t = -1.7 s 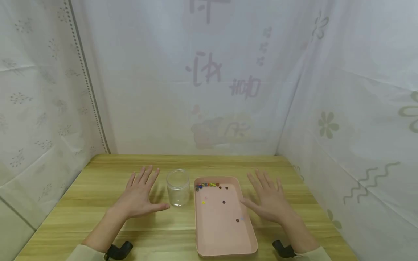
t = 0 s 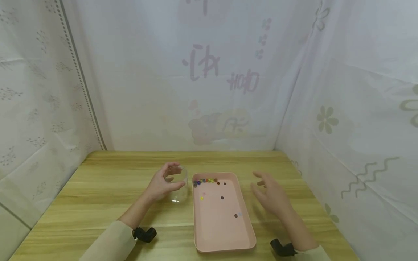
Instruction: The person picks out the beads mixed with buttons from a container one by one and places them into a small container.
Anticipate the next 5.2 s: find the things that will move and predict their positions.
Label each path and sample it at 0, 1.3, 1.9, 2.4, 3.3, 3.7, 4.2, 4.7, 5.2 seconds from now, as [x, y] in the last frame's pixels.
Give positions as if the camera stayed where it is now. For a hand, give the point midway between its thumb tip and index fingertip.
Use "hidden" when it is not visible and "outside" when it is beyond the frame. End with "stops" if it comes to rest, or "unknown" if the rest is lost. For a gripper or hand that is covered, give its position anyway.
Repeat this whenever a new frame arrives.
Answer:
right hand: [261, 179] [242, 161] [230, 165] [221, 166] [206, 183] [204, 187] stops

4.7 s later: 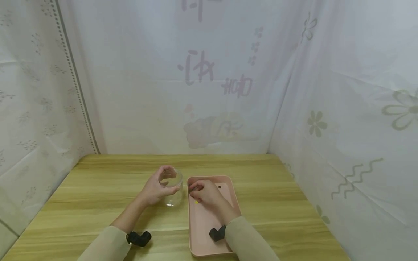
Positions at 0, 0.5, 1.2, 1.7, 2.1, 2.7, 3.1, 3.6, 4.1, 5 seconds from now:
small gray-brown bead: hidden hidden hidden [195, 180] [199, 172] [197, 167] [192, 164] [183, 163] [175, 168] [171, 175]
right hand: [196, 193] [197, 192] [200, 185] [201, 180] [205, 173] [203, 168] [198, 165] [190, 165] [182, 170] [177, 176]

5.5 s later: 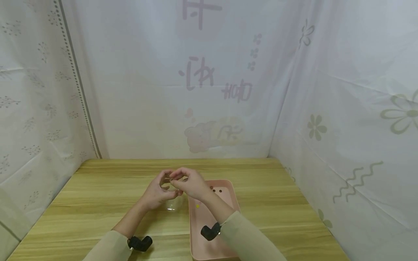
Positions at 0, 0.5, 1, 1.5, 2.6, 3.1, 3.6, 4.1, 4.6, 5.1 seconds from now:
right hand: [177, 182] [178, 179] [192, 172] [206, 174] [218, 175] [208, 177] [201, 189] [200, 192] [202, 195] [202, 195]

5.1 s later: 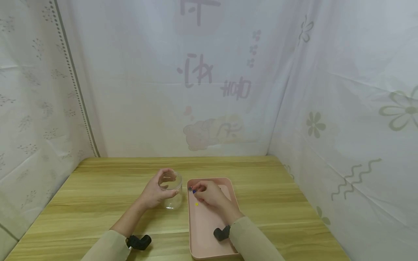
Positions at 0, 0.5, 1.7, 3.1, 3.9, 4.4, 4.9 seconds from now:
dark blue bead: [194, 191] [193, 186] [202, 173] [184, 168] [175, 175] stops
right hand: [201, 194] [200, 189] [208, 174] [189, 170] [180, 177] [179, 179] [178, 180]

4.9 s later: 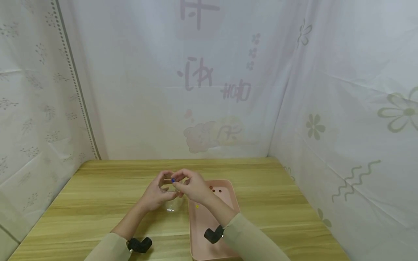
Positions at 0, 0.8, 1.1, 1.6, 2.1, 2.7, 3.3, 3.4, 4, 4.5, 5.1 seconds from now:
dark blue bead: [173, 180] [170, 200] [168, 208] stops
gray-blue bead: [191, 190] [191, 190] [191, 190] [191, 190] [191, 190] [191, 190] [191, 190] [191, 191] [191, 194] [193, 188] [197, 181]
right hand: [179, 182] [191, 173] [201, 171] [215, 171] [209, 176] [200, 188] [199, 193] [199, 195] [197, 196] [200, 191] [203, 182]

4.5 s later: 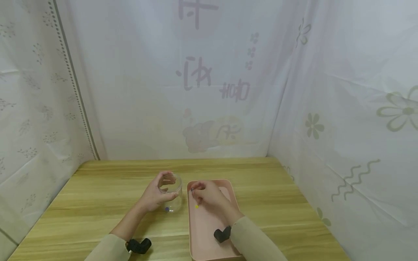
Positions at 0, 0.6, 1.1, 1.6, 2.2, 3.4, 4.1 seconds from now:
gray-blue bead: [192, 189] [196, 182] [199, 180] [200, 181] [196, 178] [176, 174] [172, 179]
right hand: [199, 192] [202, 183] [205, 182] [206, 182] [202, 180] [181, 176] [178, 181]

